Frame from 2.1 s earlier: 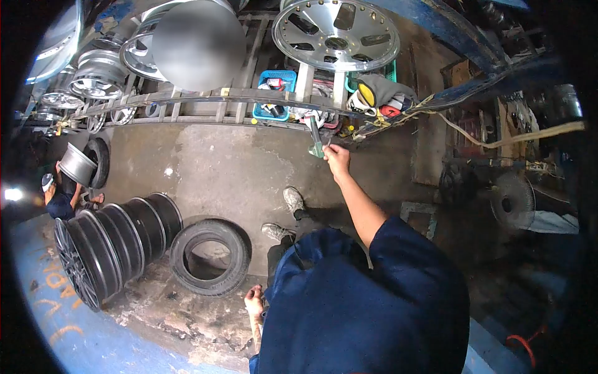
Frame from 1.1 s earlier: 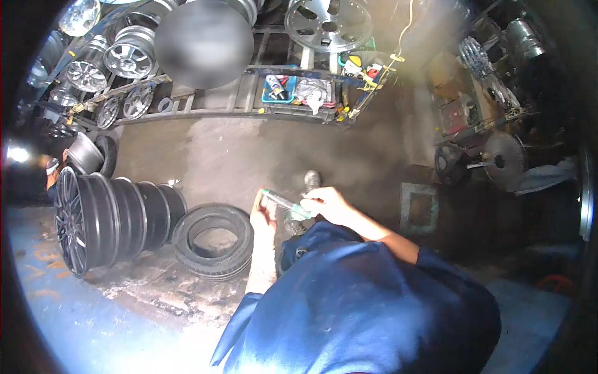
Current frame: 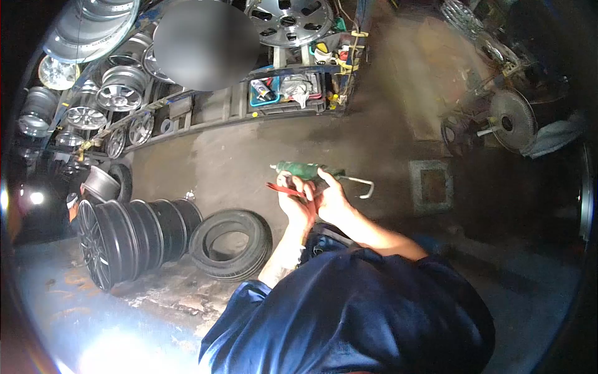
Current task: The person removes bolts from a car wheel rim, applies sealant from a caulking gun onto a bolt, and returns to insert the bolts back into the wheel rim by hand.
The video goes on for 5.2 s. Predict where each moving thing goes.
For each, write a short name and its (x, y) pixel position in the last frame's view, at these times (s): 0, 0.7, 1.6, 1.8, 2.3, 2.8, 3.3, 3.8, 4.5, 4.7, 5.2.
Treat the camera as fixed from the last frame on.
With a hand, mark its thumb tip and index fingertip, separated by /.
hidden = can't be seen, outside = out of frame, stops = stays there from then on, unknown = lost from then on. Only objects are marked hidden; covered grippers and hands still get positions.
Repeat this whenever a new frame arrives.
green caulking gun with sealant tube: (306, 172) (326, 180) (317, 179) (312, 178) (298, 182) (296, 184) (301, 173) (345, 150) (372, 144) (377, 146) (384, 162)
thin red hand tool: (286, 190) (344, 234) hidden hidden hidden hidden (355, 216) (372, 225) (397, 240) (397, 240) (403, 244)
left hand: (281, 177)/(291, 176) (248, 218)/(253, 215) (280, 173)/(281, 168) (273, 168)/(277, 167) (257, 167)/(261, 162) (255, 169)/(260, 167) (255, 151)/(265, 142) (299, 125)/(311, 119) (212, 128)/(224, 117) (254, 142)/(260, 137) (281, 114)/(273, 97)
right hand: (318, 173)/(307, 179) (350, 198)/(341, 197) (350, 200)/(340, 202) (350, 205)/(339, 192) (394, 184)/(382, 163) (390, 176)/(382, 166) (352, 222)/(348, 187) (396, 224)/(378, 191) (425, 221)/(416, 197) (425, 221)/(416, 197) (430, 228)/(420, 206)

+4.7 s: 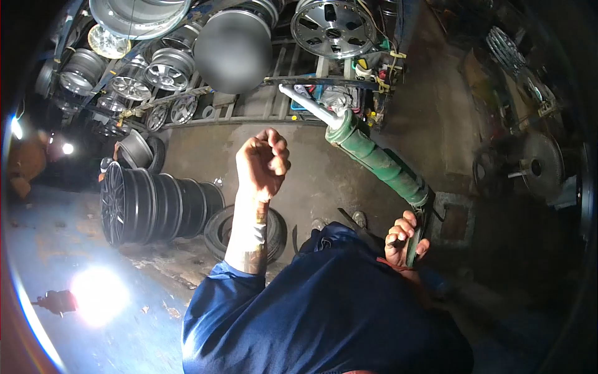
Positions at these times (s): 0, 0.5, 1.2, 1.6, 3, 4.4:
green caulking gun with sealant tube: (385, 166) (390, 184) (386, 189) (381, 188) (432, 196) (386, 193)
thin red hand tool: (386, 263) (391, 268) (390, 276) (387, 277) (409, 272) hidden
left hand: (266, 143)/(271, 139) (282, 121)/(278, 107) (269, 132)/(266, 119) (256, 128)/(252, 125) (261, 100)/(260, 94) (341, 154)/(344, 151)
right hand: (419, 251)/(415, 225) (423, 258)/(417, 234) (419, 265)/(414, 241) (417, 264)/(410, 240) (436, 255)/(435, 231) (419, 230)/(407, 221)

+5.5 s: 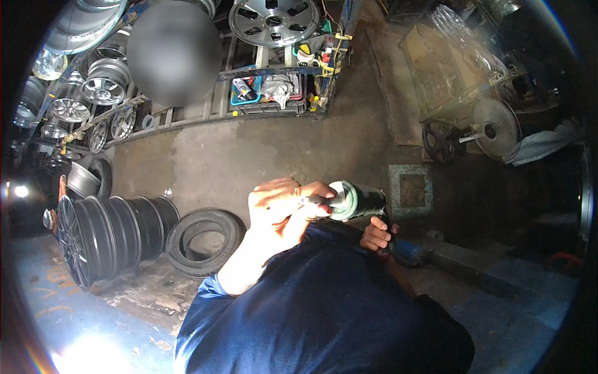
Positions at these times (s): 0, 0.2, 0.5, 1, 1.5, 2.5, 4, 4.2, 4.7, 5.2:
green caulking gun with sealant tube: (363, 201) (360, 198) (353, 200) (361, 196) (356, 195) (363, 192) (347, 154) (348, 153) (347, 163) (343, 164)
small chrome bolt: hidden hidden hidden hidden hidden hidden hidden (242, 162) (238, 135) (239, 132)
left hand: (322, 202)/(320, 204) (318, 195)/(317, 200) (339, 192)/(341, 190) (384, 204)/(381, 194) (377, 195)/(373, 192) (385, 193)/(382, 188) (242, 162)/(251, 154) (231, 163)/(243, 154) (236, 138)/(239, 130) (232, 134)/(236, 125)
right hand: (397, 232)/(388, 229) (397, 231)/(386, 227) (373, 213)/(353, 221) (324, 228)/(318, 223) (325, 227)/(328, 220) (329, 228)/(330, 216) (390, 219)/(378, 194) (395, 220)/(385, 197) (398, 224)/(386, 203) (395, 226)/(384, 204)

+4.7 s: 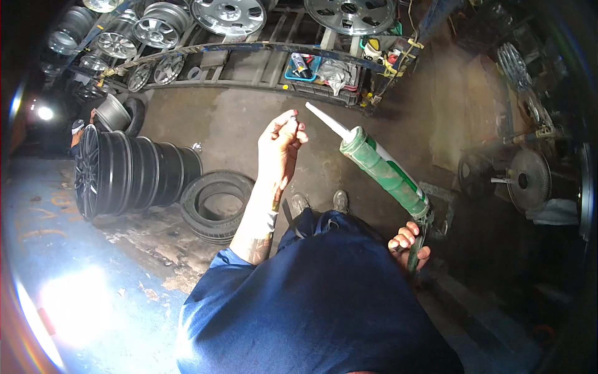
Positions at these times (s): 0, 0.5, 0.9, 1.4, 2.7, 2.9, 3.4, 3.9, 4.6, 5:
green caulking gun with sealant tube: (392, 180) (388, 179) (388, 178) (387, 178) (375, 169) (374, 165) (374, 167) (379, 169) (383, 171) (385, 173)
small chrome bolt: (293, 119) (295, 115) (301, 112) (296, 112) (269, 117) (266, 117) (257, 115) (264, 113) stops
left hand: (291, 122)/(295, 113) (287, 116)/(294, 107) (294, 115)/(302, 107) (290, 114)/(295, 107) (263, 120)/(273, 114) (259, 119)/(268, 114) (250, 118)/(258, 109) (255, 116)/(263, 107) (260, 118)/(267, 108) (262, 119)/(267, 110)
right hand: (420, 256)/(417, 232) (417, 257)/(414, 233) (417, 256)/(412, 233) (414, 256)/(412, 233) (415, 238)/(408, 214) (419, 236)/(410, 212) (420, 240)/(413, 217) (423, 243)/(416, 223) (424, 247)/(419, 227) (427, 249)/(421, 228)

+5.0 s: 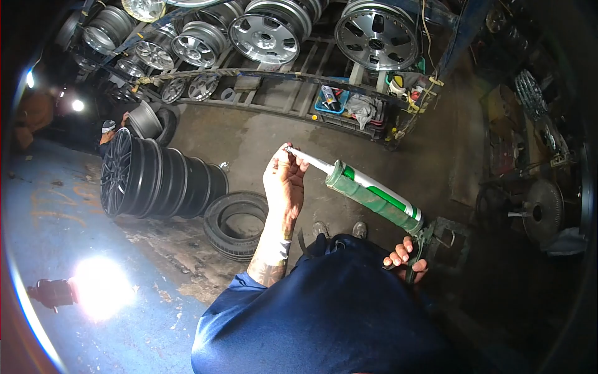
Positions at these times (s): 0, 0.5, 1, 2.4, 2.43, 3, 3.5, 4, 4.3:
green caulking gun with sealant tube: (381, 201) (383, 201) (387, 203) (388, 206) (389, 207) (391, 206) (389, 203) (381, 186) (379, 189)
thin red hand tool: hidden hidden hidden hidden hidden hidden hidden (381, 275) (368, 250)
small chrome bolt: (287, 149) (290, 148) (293, 146) (298, 148) (297, 148) (297, 147) (286, 142) (258, 148) (228, 157)
left hand: (283, 153)/(288, 146) (284, 152)/(289, 145) (286, 149)/(294, 145) (290, 151)/(299, 147) (290, 151)/(299, 148) (288, 150)/(298, 146) (280, 144)/(284, 137) (253, 150)/(256, 144) (225, 160)/(228, 154)
right hand: (415, 269)/(411, 250) (415, 271)/(411, 252) (415, 273)/(410, 253) (414, 276)/(410, 256) (414, 276)/(410, 257) (414, 280)/(412, 260) (413, 275)/(410, 255) (393, 245)/(392, 216) (374, 213)/(378, 194)

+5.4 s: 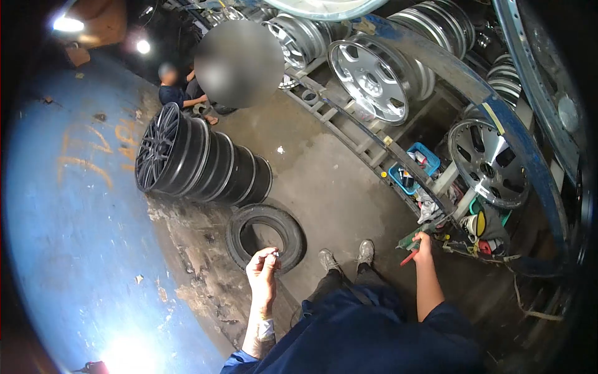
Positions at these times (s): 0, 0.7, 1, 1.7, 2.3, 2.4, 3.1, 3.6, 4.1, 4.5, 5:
green caulking gun with sealant tube: (415, 238) (410, 222) (409, 225) (413, 215) (417, 222) (416, 222) (422, 213) (430, 212) (429, 218) stops
thin red hand tool: (409, 257) (413, 236) (408, 238) (409, 239) (413, 238) (413, 238) (411, 238) (411, 230) stops
small chrome bolt: (277, 253) (298, 263) (292, 258) (283, 253) (275, 256) (276, 257) (290, 257) (296, 257) (320, 252) (316, 232) (288, 258)
left hand: (273, 257)/(275, 251) (297, 265)/(298, 259) (290, 261)/(292, 256) (279, 255)/(283, 251) (270, 260)/(276, 254) (271, 262)/(277, 255) (286, 261)/(292, 255) (291, 260)/(297, 256) (312, 253)/(320, 248) (307, 233)/(313, 228) (280, 262)/(286, 249)
right hand: (417, 236)/(417, 234) (416, 217)/(417, 218) (415, 219)/(415, 222) (415, 216)/(416, 217) (417, 220)/(417, 220) (417, 222)/(417, 222) (416, 228)/(418, 224) (418, 222)/(418, 223) (405, 249)/(404, 246) (391, 259)/(391, 255) (378, 274)/(378, 269)

